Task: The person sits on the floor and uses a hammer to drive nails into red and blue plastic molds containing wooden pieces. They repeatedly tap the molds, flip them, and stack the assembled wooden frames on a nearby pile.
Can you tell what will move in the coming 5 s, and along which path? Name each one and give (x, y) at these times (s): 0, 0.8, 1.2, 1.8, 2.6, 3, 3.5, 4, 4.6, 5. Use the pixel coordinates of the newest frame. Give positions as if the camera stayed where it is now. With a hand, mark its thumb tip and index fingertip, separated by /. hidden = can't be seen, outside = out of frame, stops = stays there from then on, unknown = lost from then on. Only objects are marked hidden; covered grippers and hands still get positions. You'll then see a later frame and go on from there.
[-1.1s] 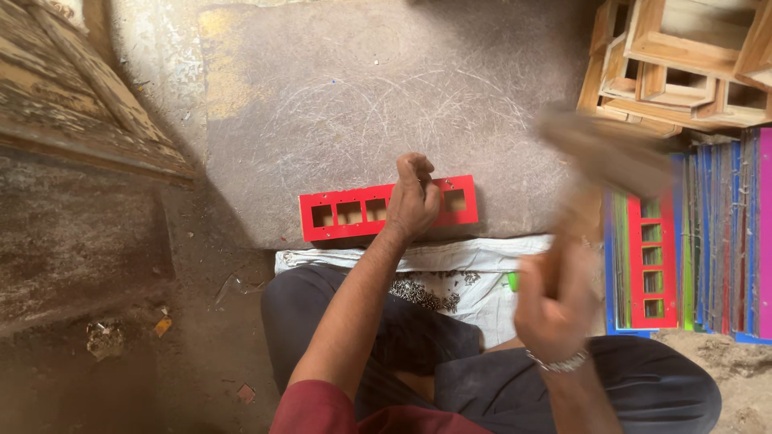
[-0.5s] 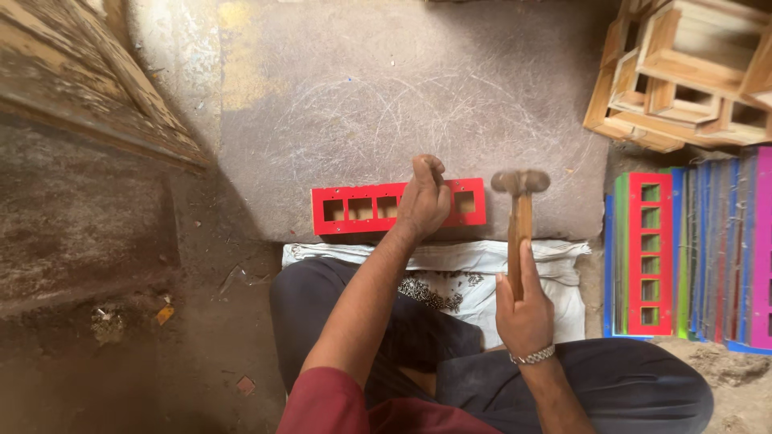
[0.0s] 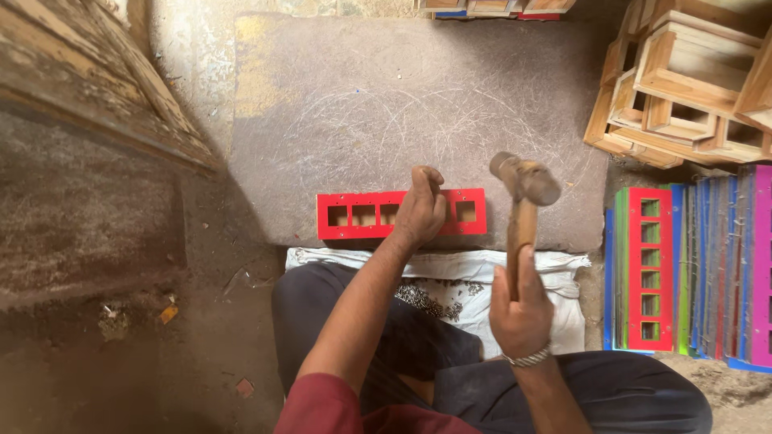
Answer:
wooden-handled hammer: (522, 223) (556, 280) (551, 278) (518, 280) (484, 224) (469, 228) (485, 231) (487, 227) (586, 280) (558, 269)
wooden box with red six-hole top: (402, 213) (411, 211) (458, 204) (430, 155) (429, 160) (432, 162) (439, 157) (438, 155) (445, 193) (413, 202)
left hand: (436, 195)/(433, 177) (354, 246)/(345, 177) (396, 236)/(368, 174) (401, 143)/(383, 122) (429, 204)/(418, 157) (422, 201)/(409, 153) (419, 202)/(406, 154) (421, 198)/(406, 150) (381, 162)/(377, 159) (398, 114)/(394, 132)
right hand: (496, 272)/(521, 244) (537, 289)/(552, 266) (528, 289)/(556, 262) (500, 298)/(526, 268) (477, 291)/(513, 234) (475, 290)/(505, 240) (466, 294)/(508, 241) (475, 293)/(515, 236) (555, 305)/(606, 270) (537, 285)/(575, 255)

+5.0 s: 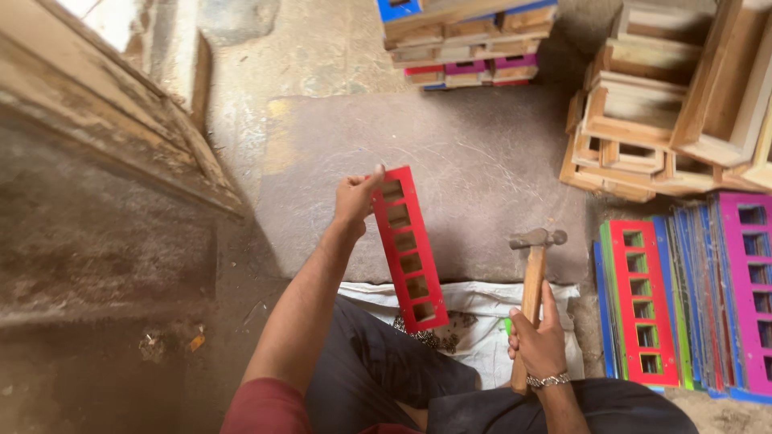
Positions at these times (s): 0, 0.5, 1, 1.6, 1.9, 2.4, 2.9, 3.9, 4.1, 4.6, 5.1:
wooden-handled hammer: (531, 295) (561, 289) (549, 320) (492, 324) (491, 316) (493, 303) (494, 299) (475, 271) (452, 226) (432, 208) (437, 205)
wooden box with red six-hole top: (407, 248) (457, 212) (475, 213) (475, 213) (475, 213) (475, 213) (475, 213) (491, 213) (496, 211) (501, 212) (510, 208)
left hand: (375, 168)/(375, 183) (380, 227)/(383, 232) (439, 351)/(440, 341) (445, 340)/(443, 339) (428, 290)/(429, 290) (389, 187)/(394, 191) (401, 187)/(405, 181) (406, 191)/(406, 188) (407, 192)/(406, 189) (404, 190)/(387, 171) (400, 190)/(383, 167)
right hand: (512, 311)/(546, 281) (535, 307)/(578, 284) (529, 327)/(560, 300) (479, 340)/(497, 306) (479, 334)/(497, 300) (480, 321)/(498, 288) (482, 317)/(500, 283) (465, 314)/(486, 279) (448, 270)/(463, 233) (436, 247)/(439, 208) (437, 241)/(444, 200)

